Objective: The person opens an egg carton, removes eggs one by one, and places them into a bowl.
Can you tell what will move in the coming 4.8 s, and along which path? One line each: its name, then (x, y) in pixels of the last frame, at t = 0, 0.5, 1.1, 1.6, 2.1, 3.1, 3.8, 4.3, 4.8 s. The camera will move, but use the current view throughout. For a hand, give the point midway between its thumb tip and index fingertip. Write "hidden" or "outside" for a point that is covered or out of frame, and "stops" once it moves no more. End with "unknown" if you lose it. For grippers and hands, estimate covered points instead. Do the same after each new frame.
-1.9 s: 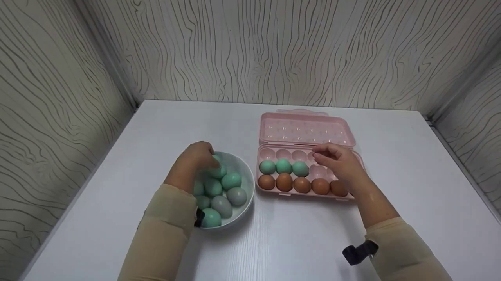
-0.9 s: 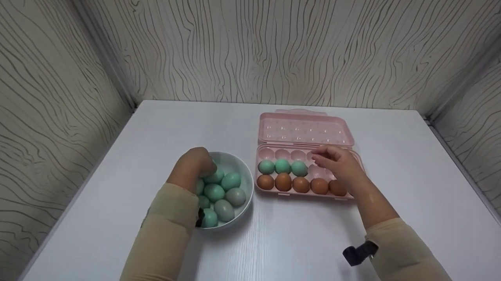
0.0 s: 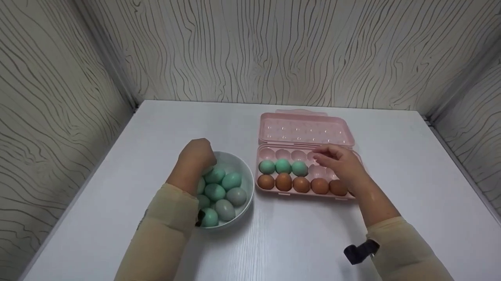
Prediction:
left hand: (217, 165) (233, 157) (262, 158) (274, 161) (285, 164) (311, 172) (308, 177) (308, 177) (311, 173)
right hand: (319, 160) (329, 158) (353, 159) (367, 172) (369, 182) stops

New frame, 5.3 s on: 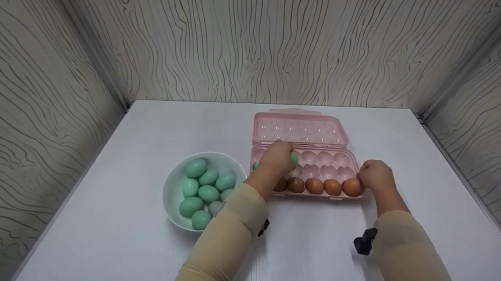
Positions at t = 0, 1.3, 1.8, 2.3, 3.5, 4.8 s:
mint green egg: (293, 158) (245, 156) (232, 157) (221, 165) (219, 168) (216, 167)
left hand: (299, 164) (252, 162) (237, 163) (227, 169) (222, 167) (274, 154)

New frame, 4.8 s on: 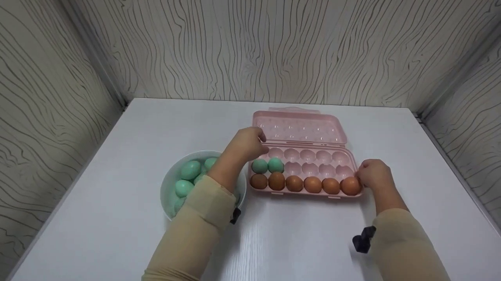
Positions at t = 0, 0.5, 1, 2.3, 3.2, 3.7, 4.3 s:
mint green egg: (276, 165) (276, 165) (280, 166) hidden (269, 150) (247, 150) (222, 167)
left hand: (272, 152) (285, 162) (285, 173) (288, 171) (276, 157) (255, 157) (228, 172)

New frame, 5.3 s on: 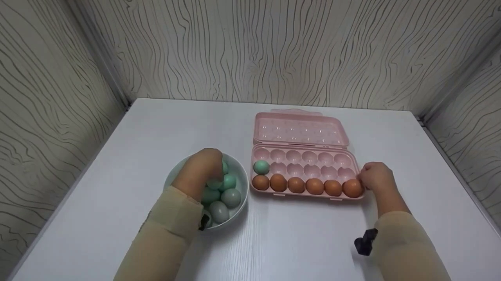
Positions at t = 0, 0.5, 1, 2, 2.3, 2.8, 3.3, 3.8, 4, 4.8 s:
left hand: (226, 181) (225, 172) (246, 159) (278, 162) (279, 168) (274, 169) (272, 167) (273, 176) (273, 176) (269, 170)

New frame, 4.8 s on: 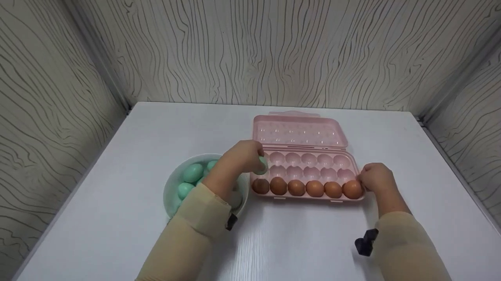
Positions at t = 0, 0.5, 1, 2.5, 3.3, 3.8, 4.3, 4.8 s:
mint green egg: (261, 165) (243, 166) (235, 172) (232, 181) stops
left hand: (268, 172) (249, 170) (240, 176) (235, 172) (236, 161) (243, 148) (258, 139) (271, 145)
right hand: (366, 185) (366, 185) (367, 185) (365, 185) (363, 181) (357, 183) (356, 186) (352, 192)

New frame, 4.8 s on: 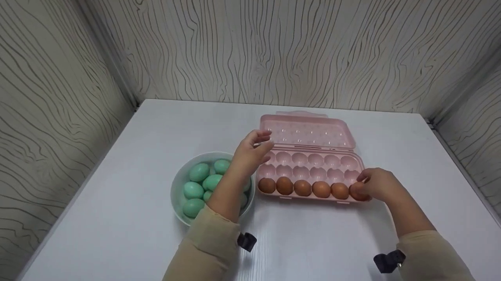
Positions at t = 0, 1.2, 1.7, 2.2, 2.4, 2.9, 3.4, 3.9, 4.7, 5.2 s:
brown egg: (359, 191) (358, 182) (336, 162) (312, 159) (304, 162) (295, 163) (294, 163) (281, 160) (229, 155) (208, 169)
left hand: (279, 144) (286, 154) (289, 157) (297, 163) (301, 166) (307, 169) (307, 170) (293, 167) (241, 164) (213, 175)
right hand: (359, 194) (358, 183) (341, 165) (317, 162) (309, 164) (303, 167) (302, 168) (309, 165) (320, 166) (324, 166)

